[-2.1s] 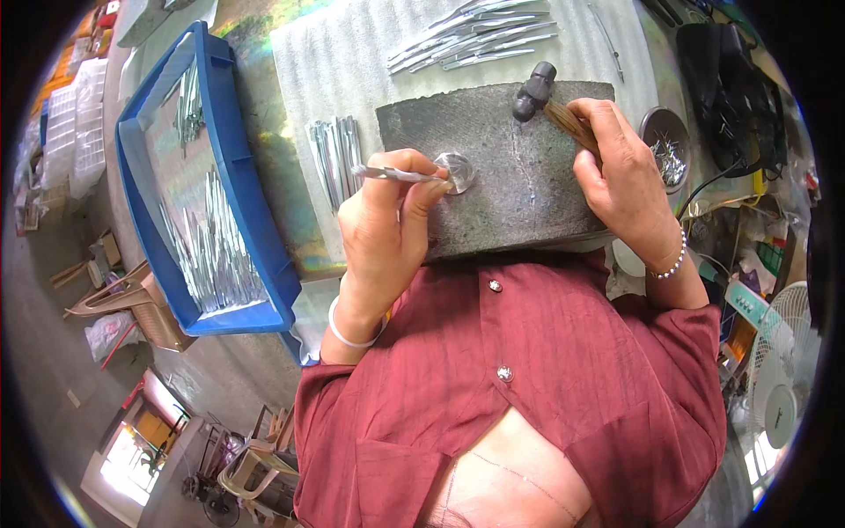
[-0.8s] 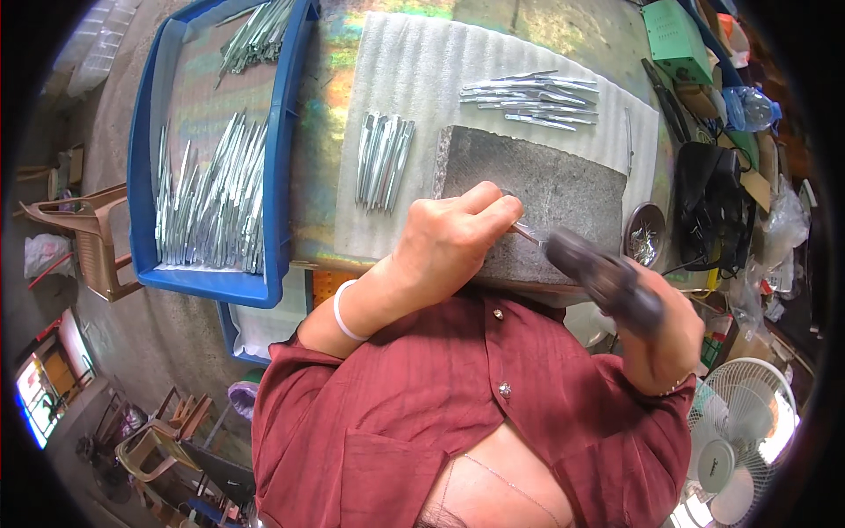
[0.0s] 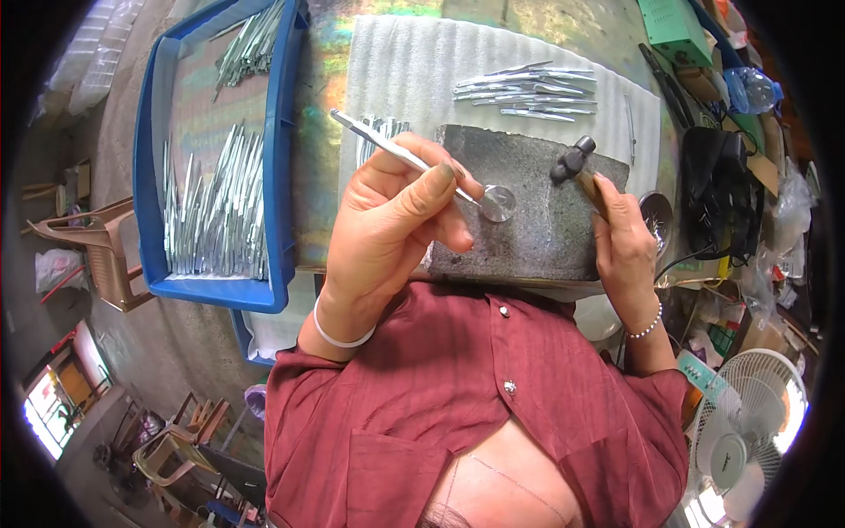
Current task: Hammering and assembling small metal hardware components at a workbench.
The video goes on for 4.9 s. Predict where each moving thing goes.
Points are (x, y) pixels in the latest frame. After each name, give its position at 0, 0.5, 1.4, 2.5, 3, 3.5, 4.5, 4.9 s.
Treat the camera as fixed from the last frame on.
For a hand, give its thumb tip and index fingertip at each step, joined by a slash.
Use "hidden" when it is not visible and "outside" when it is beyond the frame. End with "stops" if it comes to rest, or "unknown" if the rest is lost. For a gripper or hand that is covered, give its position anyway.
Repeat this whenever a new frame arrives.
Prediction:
slim silver metal leg: (403, 156) (446, 192) (525, 223) (524, 217) hidden hidden (560, 226) (527, 248)
silver compass leg with thumbscrew: (630, 129) (625, 110) (566, 216) (513, 270) (517, 262) (520, 255) (629, 137) (629, 137)
left hand: (429, 163)/(444, 172) (465, 218)/(482, 205) (525, 240)/(535, 217) (523, 234)/(521, 234) (533, 225)/(524, 235) (539, 218)/(526, 228) (505, 214)/(501, 211) (511, 282)/(503, 261)
right hand: (604, 219)/(602, 177) (628, 120)/(634, 107) (546, 228)/(551, 213) (538, 199)/(541, 214) (533, 185)/(533, 203) (536, 179)/(540, 199) (553, 250)/(542, 211) (532, 237)/(533, 238)

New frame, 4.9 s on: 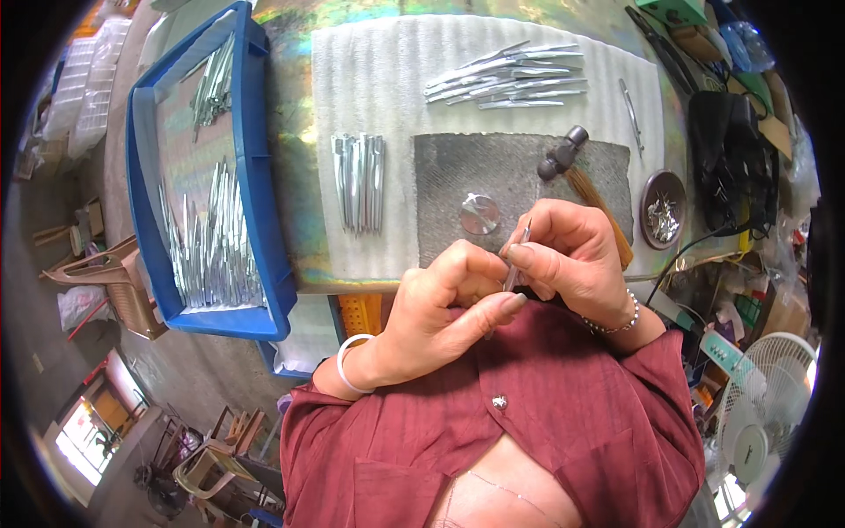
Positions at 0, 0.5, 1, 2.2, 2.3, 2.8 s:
slim silver metal leg: (516, 261) (491, 266) (478, 271) (474, 270) (474, 270) (332, 235)
left hand: (504, 297)/(494, 276) (490, 279)/(485, 270) (495, 291)/(468, 272) (476, 276)/(478, 269) (475, 277)/(474, 270) (329, 272)/(323, 250)
right hand: (518, 252)/(520, 252) (488, 234)/(485, 231) (485, 225)/(468, 226) (473, 232)/(475, 232) (472, 229)/(472, 230) (513, 333)/(517, 331)

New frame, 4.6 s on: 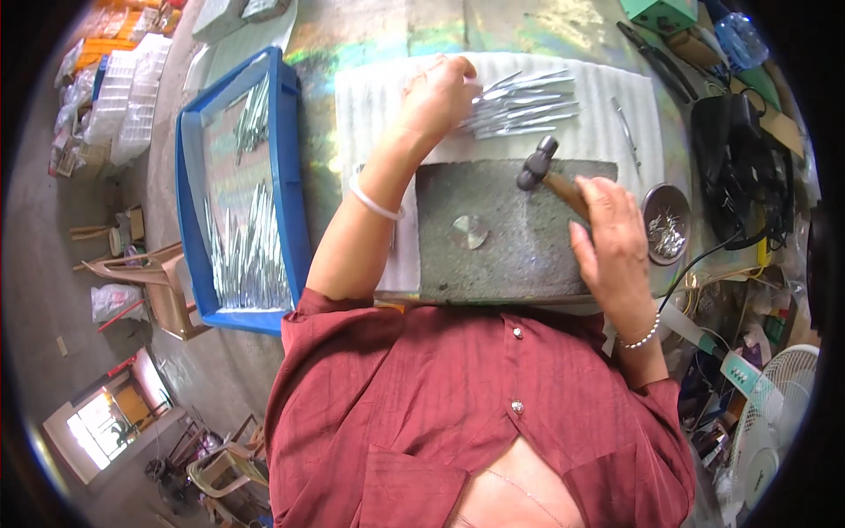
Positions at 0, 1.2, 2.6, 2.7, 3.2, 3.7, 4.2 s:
ball-peen hammer with wooden handle: (562, 189) (673, 204) (555, 221) (553, 222) (554, 236) (551, 197) (550, 196)
slim silver metal leg: (475, 95) (422, 240) (454, 229) (453, 230) (455, 234) (408, 229) (416, 229)
left hand: (475, 87)/(467, 78) (422, 247)/(418, 240) (456, 238)/(473, 227) (455, 238)/(473, 231) (461, 232)/(480, 240) (420, 230)/(431, 228) (453, 238)/(457, 227)
right hand: (584, 225)/(587, 180) (673, 223)/(680, 220) (503, 260)/(505, 249) (500, 262)/(505, 251) (504, 258)/(509, 253) (516, 239)/(525, 211) (523, 229)/(522, 218)

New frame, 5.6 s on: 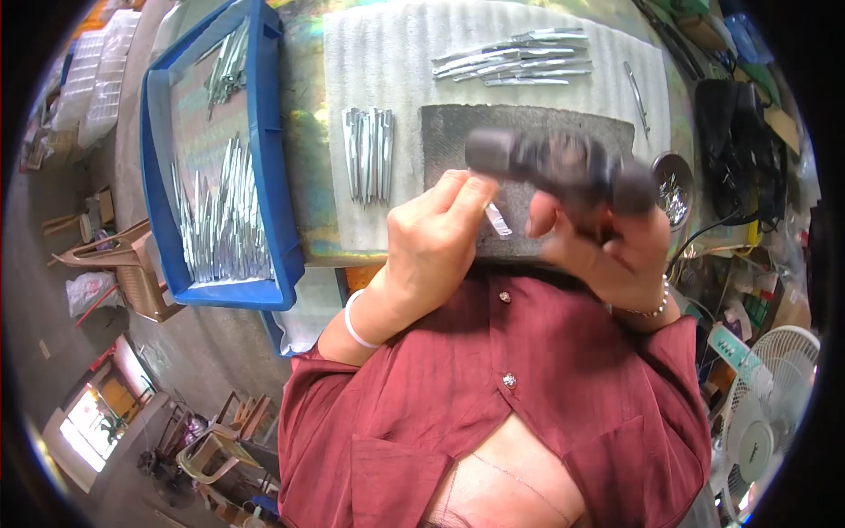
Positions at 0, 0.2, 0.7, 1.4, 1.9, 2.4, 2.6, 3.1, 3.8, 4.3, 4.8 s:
ball-peen hammer with wooden handle: (576, 187) (514, 269) (592, 257) hidden (563, 259) (596, 160) (575, 161) (558, 141) stops
slim silver metal leg: (494, 216) (501, 209) (506, 202) (513, 202) (504, 194) (370, 143) (373, 133) (458, 181) (480, 167) (497, 210) (532, 226)
silver compass leg with thumbscrew: (638, 98) (638, 98) (638, 98) (638, 98) (638, 98) (638, 98) (638, 98) hidden hidden (540, 209) (554, 224)
left hand: (468, 203)/(489, 186) (488, 213)/(491, 194) (483, 200)/(487, 190) (477, 198)/(498, 192) (468, 193)/(490, 188) (390, 151)/(424, 151) (396, 141)/(429, 142) (461, 196)/(473, 165) (487, 195)/(496, 175) (485, 232)/(492, 213) (518, 247)/(522, 234)
right hand: (540, 246)/(537, 189) (516, 260)/(507, 236) (615, 290)/(614, 235) (683, 452)/(722, 415) (596, 298)/(604, 255) (616, 197)/(617, 149) (599, 200)/(597, 154) (636, 93)/(639, 58) (677, 115)/(671, 105) (527, 217)/(521, 204) (529, 244)/(543, 219)

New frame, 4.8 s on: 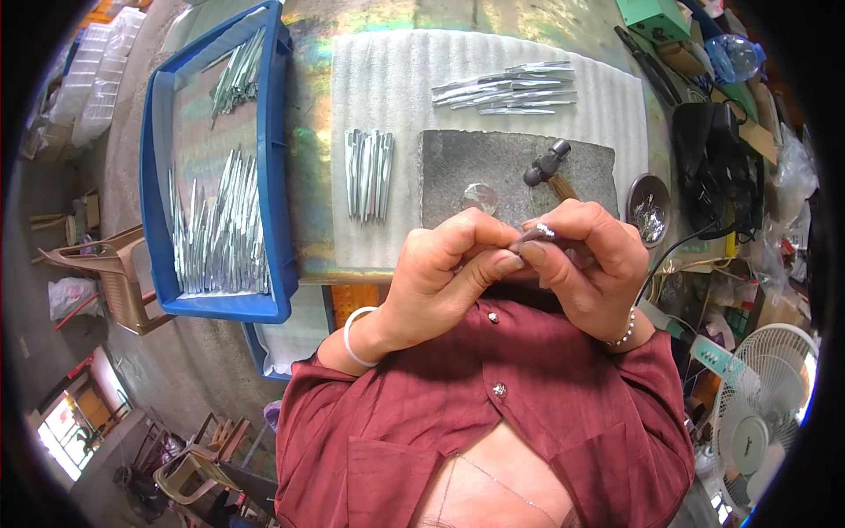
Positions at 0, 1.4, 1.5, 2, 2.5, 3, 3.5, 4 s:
slim silver metal leg: (526, 238) (510, 214) (509, 212) (515, 212) (518, 216) (462, 207) (496, 212) (495, 262)
silver compass leg with thumbscrew: (547, 232) (530, 258) (530, 257) (533, 258) (534, 264) (628, 134) (616, 115) (616, 115)
left hand: (513, 257)/(517, 245) (544, 230)/(533, 234) (545, 227)/(535, 235) (548, 224)/(539, 234) (552, 232)/(539, 238) (465, 201)/(463, 186) (469, 201)/(467, 188) (500, 275)/(487, 262)
right hand: (524, 252)/(536, 229) (549, 186)/(551, 203) (549, 185)/(551, 202) (555, 189)/(557, 206) (558, 191)/(556, 211) (639, 88)/(634, 100) (531, 255)/(525, 215) (501, 231)/(494, 230)

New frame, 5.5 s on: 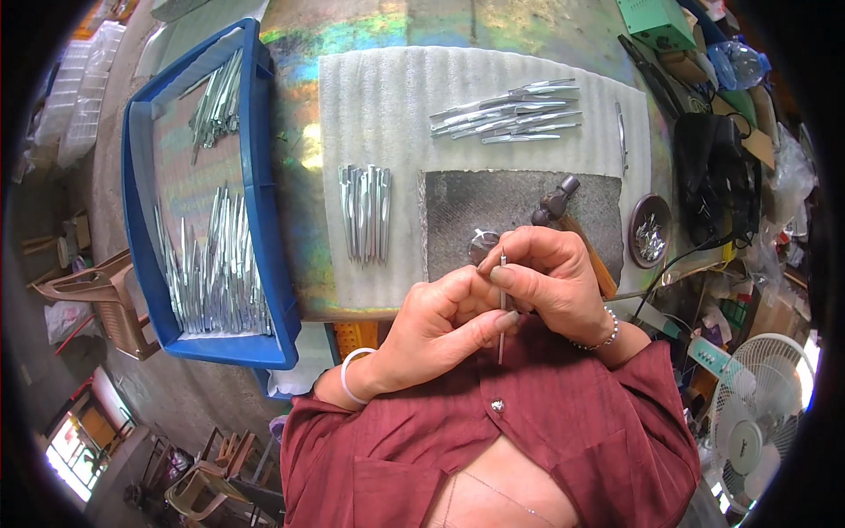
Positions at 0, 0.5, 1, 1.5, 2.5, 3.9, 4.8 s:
slim silver metal leg: (502, 306) (496, 306) (497, 299) (495, 304) (482, 294) (341, 194) hidden
left hand: (505, 317)/(499, 311) (505, 315)/(482, 310) (499, 309)/(490, 306) (497, 311)/(499, 305) (491, 309)/(468, 302) (357, 207)/(347, 214) (370, 191)/(350, 148)
right hand: (498, 272)/(491, 269) (498, 265)/(484, 264) (493, 269)/(487, 264) (491, 271)/(487, 267) (487, 264)/(477, 262) (476, 313)/(468, 285) (445, 320)/(444, 297)

